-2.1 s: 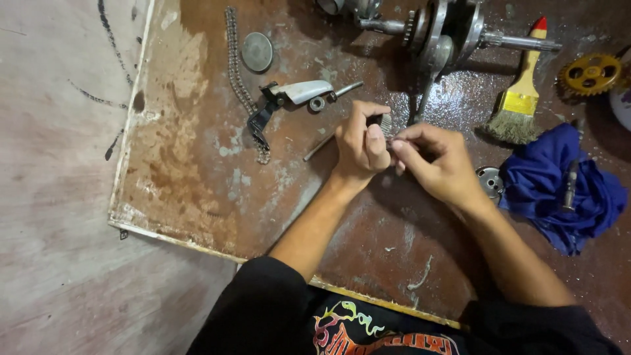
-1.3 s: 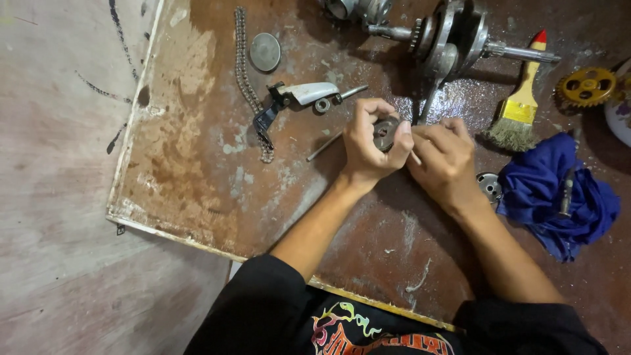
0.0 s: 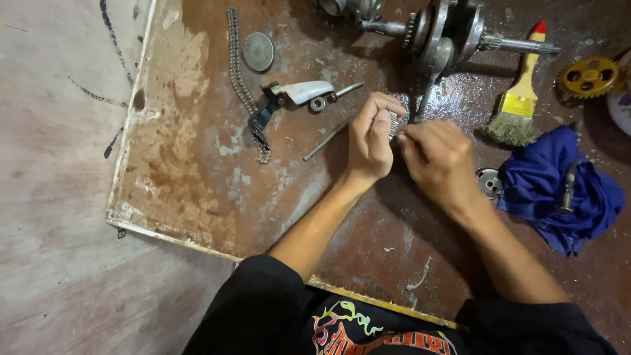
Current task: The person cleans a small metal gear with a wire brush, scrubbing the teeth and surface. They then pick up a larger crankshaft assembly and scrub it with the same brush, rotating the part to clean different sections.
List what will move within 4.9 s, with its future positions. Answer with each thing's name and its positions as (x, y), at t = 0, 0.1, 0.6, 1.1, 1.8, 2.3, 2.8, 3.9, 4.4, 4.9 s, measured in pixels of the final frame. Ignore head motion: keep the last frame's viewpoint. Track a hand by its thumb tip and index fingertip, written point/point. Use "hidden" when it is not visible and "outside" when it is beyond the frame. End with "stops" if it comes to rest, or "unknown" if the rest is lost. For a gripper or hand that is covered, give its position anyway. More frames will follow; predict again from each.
small grey metal gear: (391, 124) (393, 128) (392, 127) (389, 122) (395, 119) (390, 117) (388, 117) (394, 127) (367, 116) (366, 123)
folded piece of brown sandpaper: hidden hidden (424, 151) (426, 148) (428, 143) (395, 130) (408, 134) hidden (438, 102) (434, 121)
left hand: (383, 113)/(398, 114) (381, 118)/(396, 118) (380, 117)/(395, 116) (377, 108)/(394, 112) (384, 109)/(396, 113) (380, 105)/(392, 108) (377, 103)/(393, 109) (384, 117)/(398, 122) (353, 87)/(379, 105) (348, 91)/(380, 117)
right hand: (400, 140)/(404, 133) (401, 140)/(400, 139) (403, 141)/(401, 139) (401, 142)/(403, 132) (404, 137)/(403, 134) (398, 136)/(402, 124) (398, 138)/(399, 124) (406, 137)/(410, 135) (448, 114)/(445, 119) (392, 142)/(412, 122)

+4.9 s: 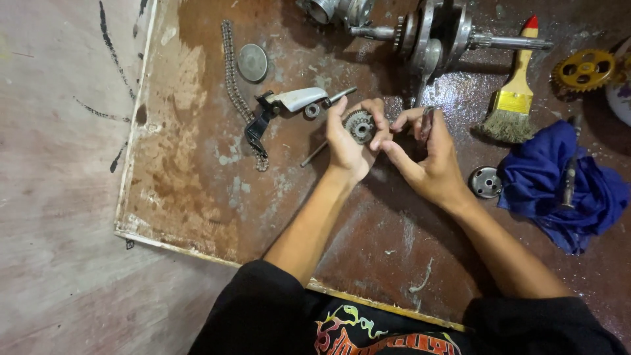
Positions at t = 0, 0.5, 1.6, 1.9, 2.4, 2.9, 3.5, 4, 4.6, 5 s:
small grey metal gear: (360, 127) (369, 120) (409, 107) (388, 99) (386, 97) (398, 102) (401, 101) (401, 108) (391, 119) (390, 128)
folded piece of brown sandpaper: (426, 122) (416, 115) (442, 114) (446, 104) (443, 109) (433, 115) (414, 114) (412, 116) (409, 119) (401, 131)
left hand: (342, 97)/(374, 120) (366, 88)/(378, 90) (407, 119)/(409, 99) (388, 105)/(394, 93) (384, 95)/(393, 92) (384, 96)/(396, 96) (392, 106)/(399, 85) (399, 110)/(404, 88) (373, 105)/(404, 108) (366, 119)/(399, 122)
right hand: (386, 145)/(404, 125) (413, 129)/(410, 121) (425, 115)/(435, 98) (449, 112)/(452, 109) (442, 110)/(442, 104) (422, 113)/(431, 108) (414, 118)/(414, 109) (416, 120)/(416, 112) (414, 126)/(416, 120) (403, 133)/(406, 130)

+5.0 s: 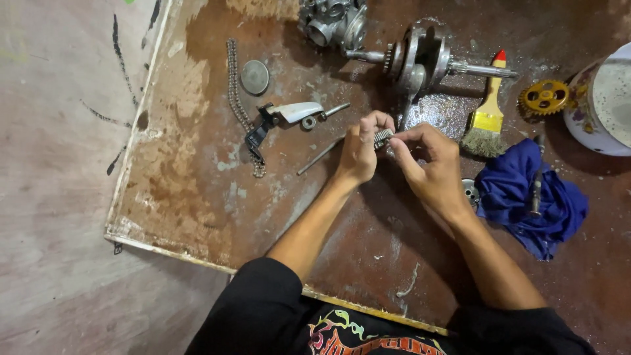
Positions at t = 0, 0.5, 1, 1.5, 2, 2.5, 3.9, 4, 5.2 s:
left hand: (361, 128)/(389, 135) (358, 115)/(390, 136) (367, 128)/(393, 138) (365, 128)/(392, 136) (366, 129)/(395, 139) (369, 133)/(391, 136) (377, 119)/(397, 135) (379, 122)/(395, 135) (375, 137)/(389, 141)
right hand: (394, 143)/(397, 140) (397, 146)/(400, 141) (395, 148)/(398, 148) (400, 143)/(402, 144) (396, 151)/(397, 151) (393, 152)/(390, 155) (396, 150)/(396, 146) stops

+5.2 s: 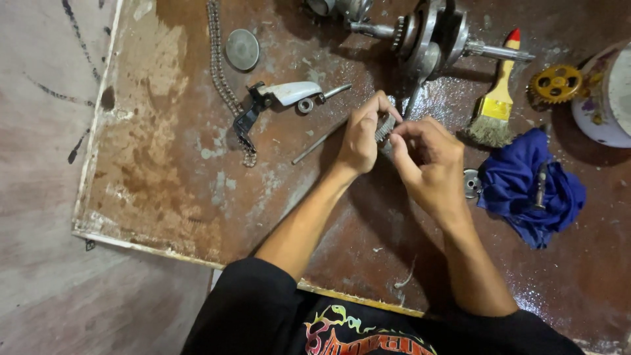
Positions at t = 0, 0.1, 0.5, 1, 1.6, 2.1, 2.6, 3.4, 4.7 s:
small grey metal gear: (385, 127) (384, 127) (385, 129) (385, 130) (372, 123) (372, 123) (373, 120) (368, 118) (367, 115)
left hand: (375, 118)/(389, 122) (375, 118)/(389, 125) (373, 111)/(393, 124) (374, 109)/(399, 124) (365, 96)/(406, 89) (371, 101)/(407, 87) (369, 98)/(405, 88) (360, 89)/(392, 91) (356, 85)/(385, 94)
right hand: (397, 137)/(398, 133) (398, 138)/(400, 134) (400, 133)/(401, 131) (406, 136)/(408, 137) (388, 137)/(389, 129) (389, 122)/(389, 114) (387, 121)/(386, 113) (379, 128)/(383, 120) (389, 157)/(378, 124)

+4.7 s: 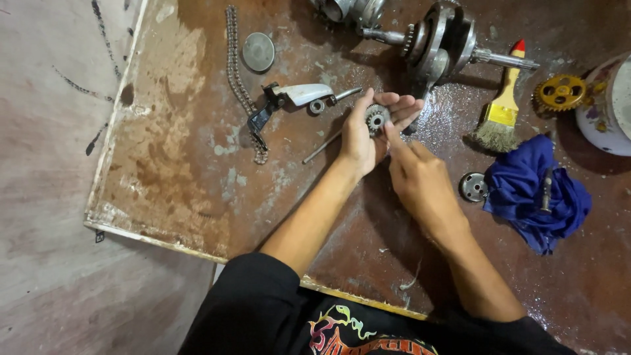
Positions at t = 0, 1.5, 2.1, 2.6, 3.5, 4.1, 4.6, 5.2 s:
small grey metal gear: (377, 119) (376, 119) (369, 117) (381, 119) (399, 100) (395, 107) (404, 99) (427, 85)
left hand: (367, 91)/(395, 99) (368, 92)/(395, 101) (369, 87)/(396, 102) (365, 87)/(389, 104) (366, 84)/(407, 88) (367, 85)/(408, 91) (376, 85)/(378, 58) (363, 85)/(338, 38)
right hand: (398, 160)/(388, 128) (388, 138)/(378, 118) (387, 138)/(379, 115) (382, 141)/(377, 121) (387, 143)/(386, 118) (383, 146)/(382, 118) (380, 146)/(382, 115) (378, 144)/(386, 138)

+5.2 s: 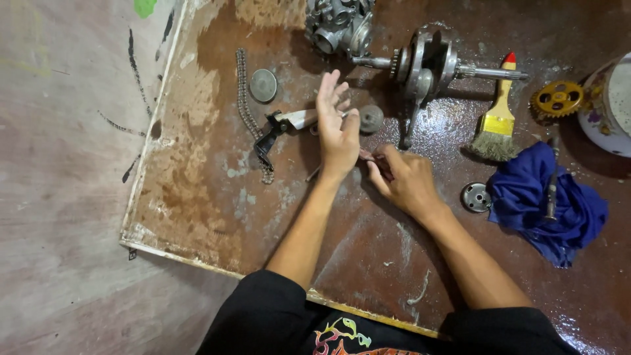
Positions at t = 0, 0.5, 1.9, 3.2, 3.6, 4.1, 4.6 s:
folded piece of brown sandpaper: (369, 157) (377, 164) (465, 163) (467, 94) (497, 117) (513, 87) outside
left hand: (353, 111)/(327, 72) (386, 124)/(380, 100) (456, 183)/(458, 162) (463, 107)/(469, 91) (464, 126)/(489, 102) (466, 126)/(495, 57) (436, 82)/(411, 33)
right hand: (376, 164)/(383, 157) (376, 165)/(383, 164) (456, 192)/(465, 180) (483, 108)/(492, 101) (464, 120)/(504, 105) (522, 93)/(536, 73) outside

